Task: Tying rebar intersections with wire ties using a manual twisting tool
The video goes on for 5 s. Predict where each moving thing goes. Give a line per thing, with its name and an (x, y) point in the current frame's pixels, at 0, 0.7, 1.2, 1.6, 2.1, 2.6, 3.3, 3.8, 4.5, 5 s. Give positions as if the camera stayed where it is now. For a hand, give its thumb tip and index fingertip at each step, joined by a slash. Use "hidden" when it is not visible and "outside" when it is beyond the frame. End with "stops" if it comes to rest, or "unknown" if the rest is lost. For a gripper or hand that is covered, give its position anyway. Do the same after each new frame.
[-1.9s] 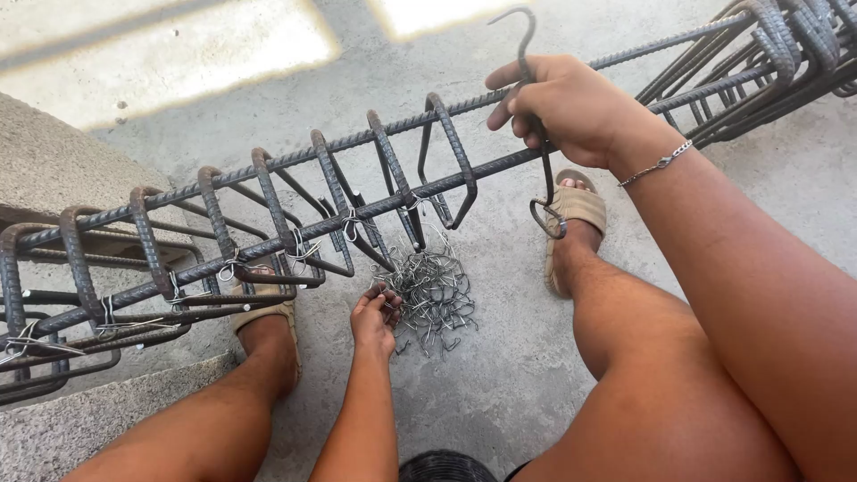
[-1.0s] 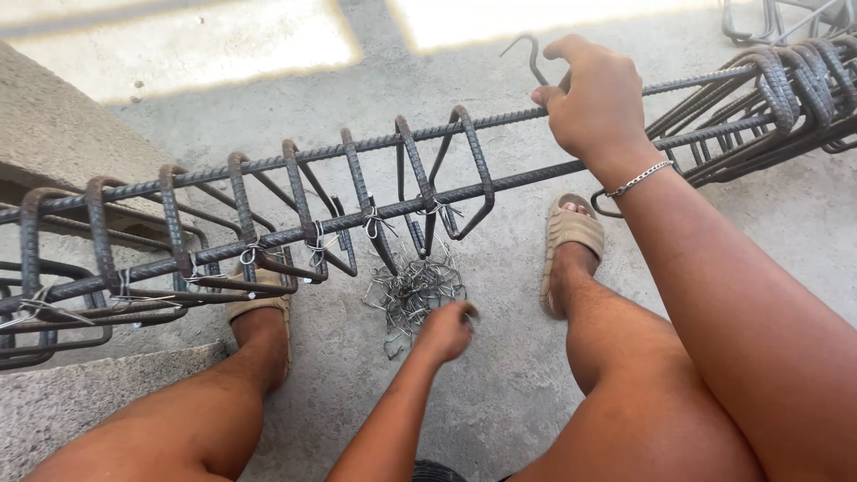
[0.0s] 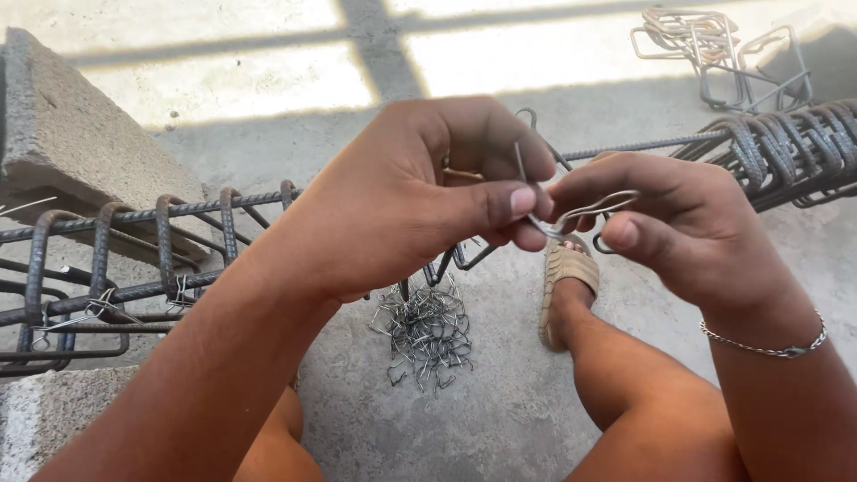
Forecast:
thin silver wire tie: (560, 225) (570, 238) (570, 226) (560, 242) (560, 222) (591, 199) (551, 162) (560, 123) (520, 109) (503, 87)
left hand: (537, 203)/(546, 186) (539, 252)/(530, 240) (504, 250)/(519, 272) (517, 229)/(492, 260) (549, 244)/(508, 253) (579, 233)/(555, 265) (517, 219)/(515, 234) (506, 217)/(501, 191) (507, 209)/(503, 247) (464, 205)/(430, 238)
right hand: (605, 232)/(562, 195) (539, 185)/(546, 208) (535, 254)/(529, 210) (535, 209)/(540, 186) (549, 182)/(543, 183) (632, 101)/(591, 151) (541, 197)/(516, 148) (558, 153)/(542, 147) (518, 176)/(504, 178) (555, 165)/(541, 172)

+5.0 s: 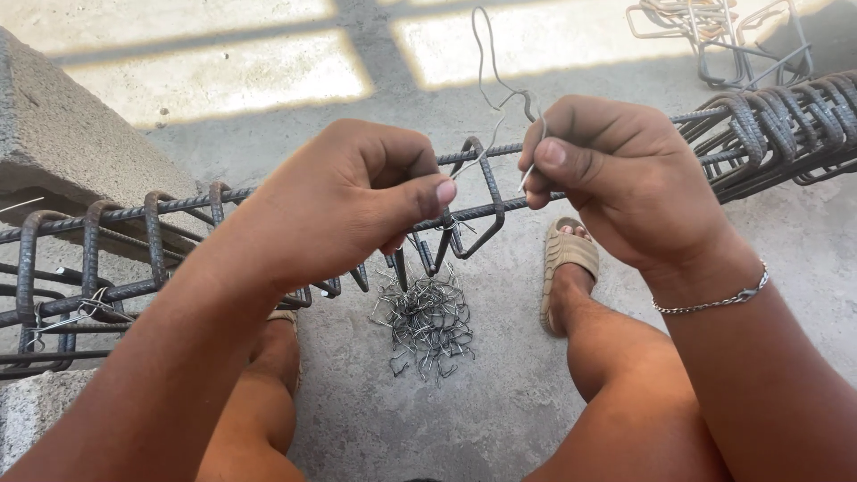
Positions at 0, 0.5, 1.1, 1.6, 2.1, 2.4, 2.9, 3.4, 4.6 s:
thin silver wire tie: (493, 74) (506, 63) (487, 85) (557, 203) (589, 172) (570, 183) (527, 230) (503, 257) (523, 223)
left hand: (455, 194)/(422, 227) (402, 167)/(390, 148) (439, 164)/(433, 173) (481, 209)/(497, 204) (500, 160)/(490, 172) (458, 135)/(461, 144) (466, 201)/(465, 195) (442, 205)/(421, 221) (463, 232)/(445, 258)
right hand: (547, 152)/(532, 160) (544, 164)/(526, 169) (544, 157)/(518, 159) (544, 136)/(509, 177) (586, 98)/(539, 154) (597, 99)/(534, 140) (504, 208)/(494, 183) (494, 184)/(509, 210) (489, 246)/(495, 214)

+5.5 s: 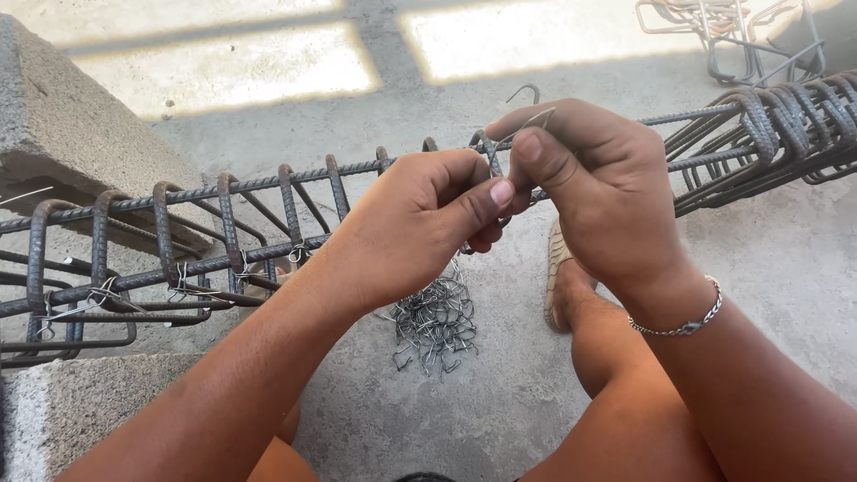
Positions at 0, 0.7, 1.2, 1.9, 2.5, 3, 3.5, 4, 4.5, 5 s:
thin silver wire tie: (525, 127) (521, 146) (525, 158) (568, 122) (491, 163) (487, 158) (496, 146) (460, 152) (500, 146) (519, 160)
left hand: (509, 186)/(498, 227) (499, 175)/(505, 203) (528, 209)/(524, 213) (517, 216)/(525, 220) (489, 129)/(475, 163) (471, 124)/(467, 158) (481, 94)/(481, 131) (455, 93)/(450, 47) (464, 121)/(506, 89) (497, 139)/(501, 107)
right hand: (517, 145)/(495, 137) (507, 167)/(498, 148) (575, 124)/(525, 148) (571, 163)/(548, 137) (525, 172)/(495, 160) (507, 157)/(486, 195) (529, 187)/(495, 207) (531, 182)/(522, 190) (577, 145)/(567, 149) (579, 175)/(576, 164)

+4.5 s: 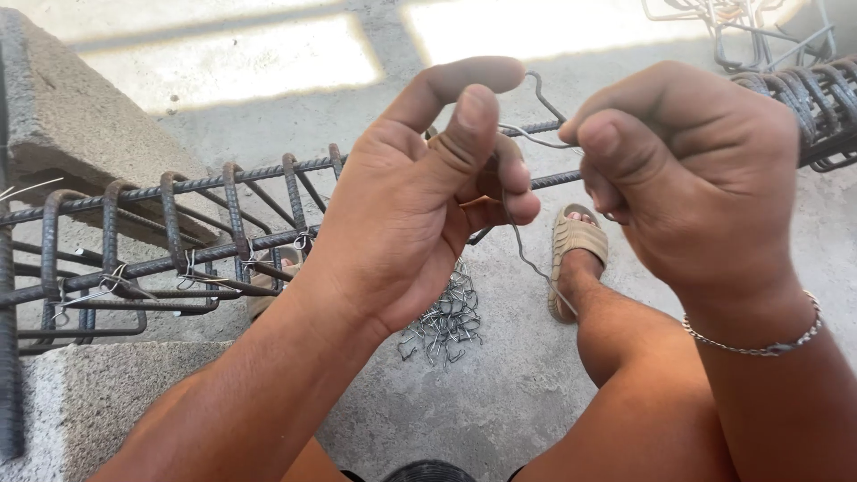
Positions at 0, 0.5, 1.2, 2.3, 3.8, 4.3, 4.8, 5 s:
thin silver wire tie: (506, 134) (525, 147) (504, 148) (483, 120) (446, 107) (443, 93) (455, 128) (471, 150)
left hand: (470, 107)/(512, 77) (503, 124)/(507, 94) (499, 83)/(543, 78) (474, 56)/(501, 34) (426, 39)/outside (383, 18)/(444, 34) (421, 75)/(461, 36) (446, 124)/(486, 64)
right hand: (584, 132)/(573, 137) (586, 163)/(583, 152) (585, 170)/(574, 159) (594, 174)/(556, 141) (561, 146)/(539, 182) (566, 140)/(535, 173) (535, 157)/(522, 174) (511, 180)/(494, 184)

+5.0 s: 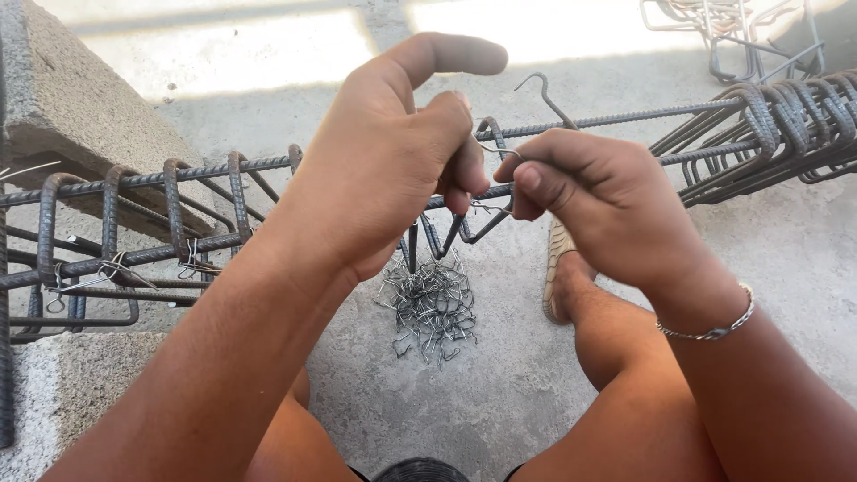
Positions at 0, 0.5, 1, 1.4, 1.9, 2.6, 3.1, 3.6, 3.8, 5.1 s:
thin silver wire tie: (482, 145) (454, 108) (449, 135) (457, 191) (475, 188) (506, 111) (584, 126) (583, 96) (572, 96) (603, 103)
left hand: (461, 115)/(502, 58) (429, 77)/(447, 43) (445, 71)/(477, 66) (458, 107)/(485, 97) (489, 114)/(518, 122) (493, 127)/(521, 127) (540, 179)/(547, 219) (515, 146)/(586, 208) (520, 132)/(587, 222) (556, 179)/(579, 231)
right hand: (519, 177)/(501, 180) (542, 129)/(492, 181) (536, 160)/(551, 227) (486, 220)/(507, 263) (504, 219)/(501, 263) (575, 123)/(535, 125) (616, 104)/(610, 106) (623, 88)/(594, 83) (621, 89)/(586, 82) (641, 134)/(575, 132)

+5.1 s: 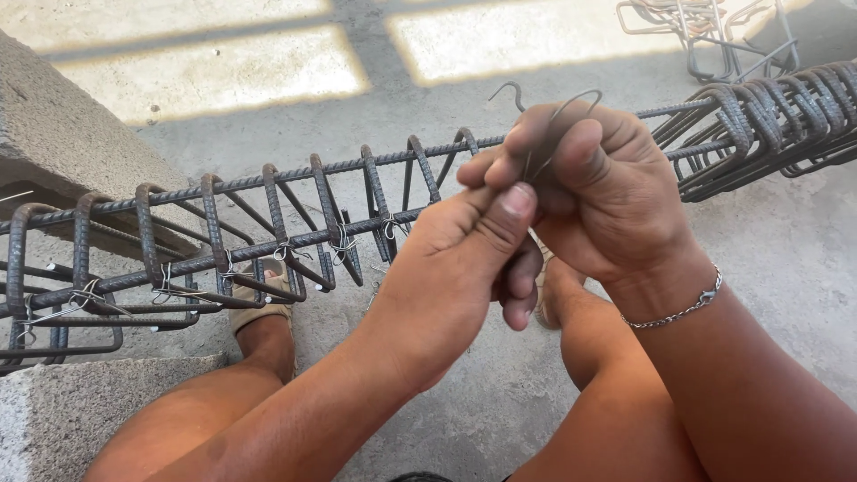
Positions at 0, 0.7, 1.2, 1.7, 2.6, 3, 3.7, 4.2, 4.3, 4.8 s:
thin silver wire tie: (556, 118) (537, 132) (510, 152) (501, 163) (516, 141) (512, 148) (520, 170) (536, 134) (542, 130) (559, 145)
left hand: (519, 192)/(545, 241) (509, 195)/(531, 230) (498, 185)/(505, 208) (487, 193)/(472, 213) (495, 208)/(455, 237) (495, 235)/(483, 240) (502, 262)/(483, 263) (511, 229)/(517, 250) (509, 229)/(514, 253) (511, 225)/(517, 260)
right hand: (591, 147)/(531, 147) (567, 134)/(524, 146) (519, 127)/(493, 122) (514, 138)/(493, 152) (547, 119)/(517, 124) (555, 111)/(515, 116) (550, 111)/(515, 145) (535, 151)/(507, 143) (540, 153)/(509, 147) (561, 145)/(511, 148)

